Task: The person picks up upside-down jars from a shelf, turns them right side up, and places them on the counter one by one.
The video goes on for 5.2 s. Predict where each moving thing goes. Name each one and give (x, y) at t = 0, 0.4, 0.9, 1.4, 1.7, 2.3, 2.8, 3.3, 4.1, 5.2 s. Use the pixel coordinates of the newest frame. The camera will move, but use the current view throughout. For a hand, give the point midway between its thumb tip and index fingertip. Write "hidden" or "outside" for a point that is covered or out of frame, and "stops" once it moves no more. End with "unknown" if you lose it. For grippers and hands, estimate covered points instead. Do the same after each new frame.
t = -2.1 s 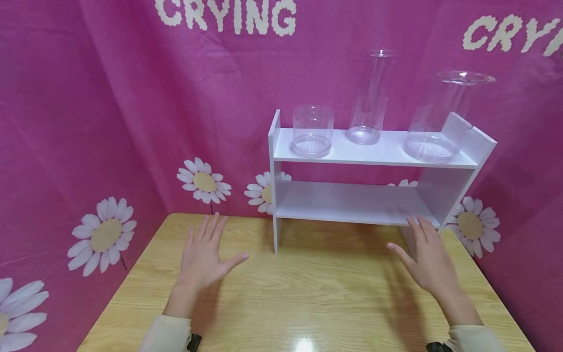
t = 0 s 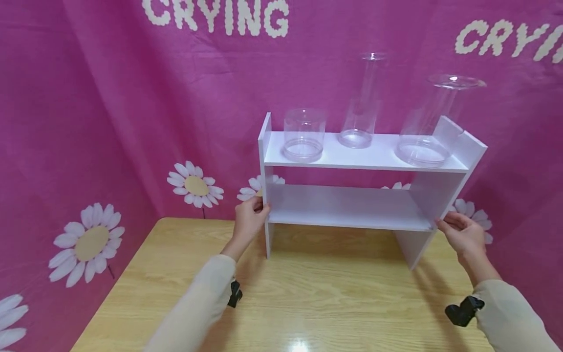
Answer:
white two-tier shelf: (356, 190) (341, 190) (320, 191) (305, 192) stops
left hand: (273, 201) (260, 203) (241, 205) (227, 206) (225, 207) stops

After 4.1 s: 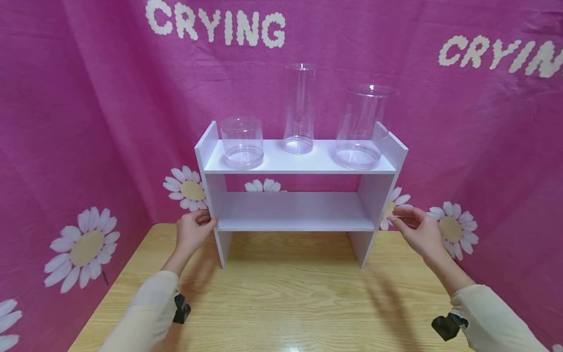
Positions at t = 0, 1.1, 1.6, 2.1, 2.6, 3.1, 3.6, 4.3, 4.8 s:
large wide clear jar: (363, 127) (363, 127) (363, 127) (363, 127) (363, 127) (363, 127) (362, 126) (360, 133) (358, 169)
right hand: (391, 211) (406, 128) (402, 115) (395, 106) (388, 98) (375, 99) (365, 111) (362, 113) (361, 150)

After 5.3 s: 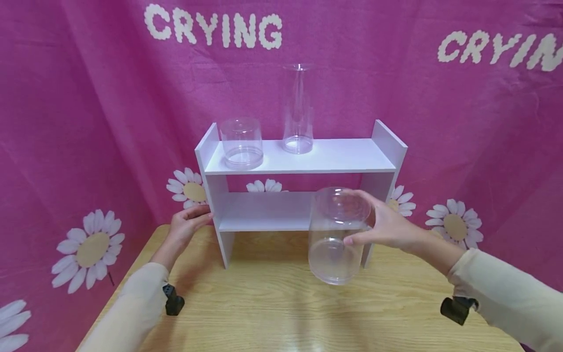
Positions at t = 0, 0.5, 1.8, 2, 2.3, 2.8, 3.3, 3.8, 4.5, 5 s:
large wide clear jar: (339, 235) (330, 263) (322, 266) (317, 266) (311, 267) (308, 270) (308, 273) (304, 281) (297, 283) (298, 285)
left hand: (218, 208) (218, 211) (275, 261) (288, 264) (295, 268) (299, 275) (296, 276) (289, 277) stops
right hand: (343, 213) (335, 244) (334, 249) (328, 250) (322, 250) (320, 255) (324, 259) (326, 266) (304, 282) (306, 282)

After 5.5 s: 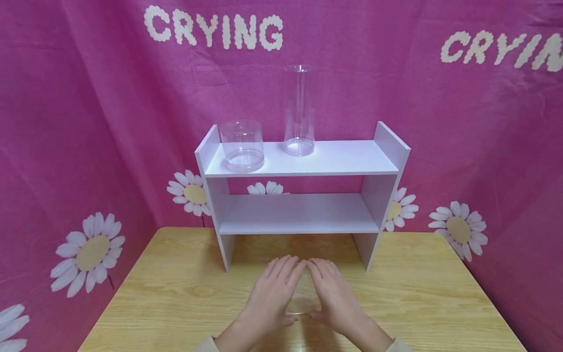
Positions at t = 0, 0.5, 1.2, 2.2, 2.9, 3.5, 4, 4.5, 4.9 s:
large wide clear jar: (303, 289) (310, 291) (337, 284) (352, 287) (354, 287) (359, 287) stops
left hand: (303, 285) (289, 264) (234, 232) (220, 208) stops
right hand: (311, 284) (324, 286) (345, 286) (356, 287) (358, 286) (362, 288) (364, 290) (375, 281) (388, 264)

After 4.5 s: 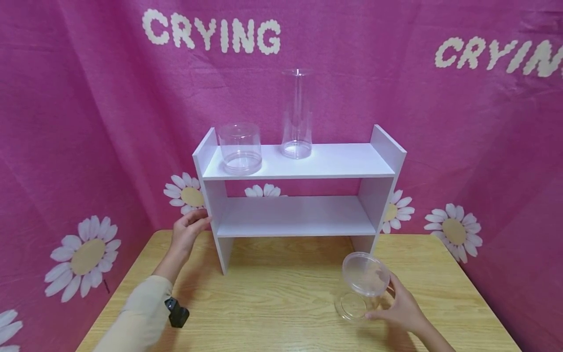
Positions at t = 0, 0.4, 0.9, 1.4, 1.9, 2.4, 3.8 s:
right hand: (372, 283) (385, 266) (375, 244) (357, 205) (342, 153) (321, 119) (299, 80)

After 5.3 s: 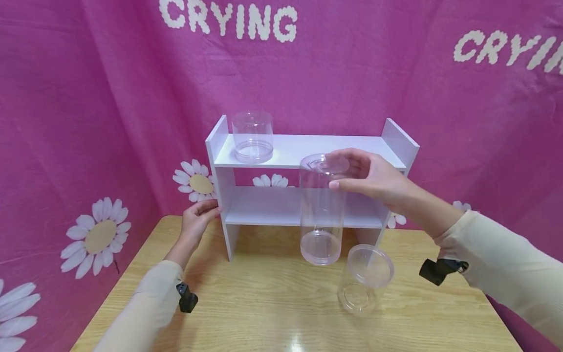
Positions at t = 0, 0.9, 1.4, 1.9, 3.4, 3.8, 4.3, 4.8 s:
tall narrow clear jar: (322, 208) (329, 250) (329, 249) (327, 249) (301, 257) (300, 257) (299, 258) (288, 261)
left hand: (226, 204) (226, 205) (223, 220) (247, 237) (295, 263) (292, 263) (283, 262) (275, 258)
right hand: (330, 172) (336, 217) (340, 220) (341, 224) (319, 228) (324, 228) (318, 238) (302, 257)

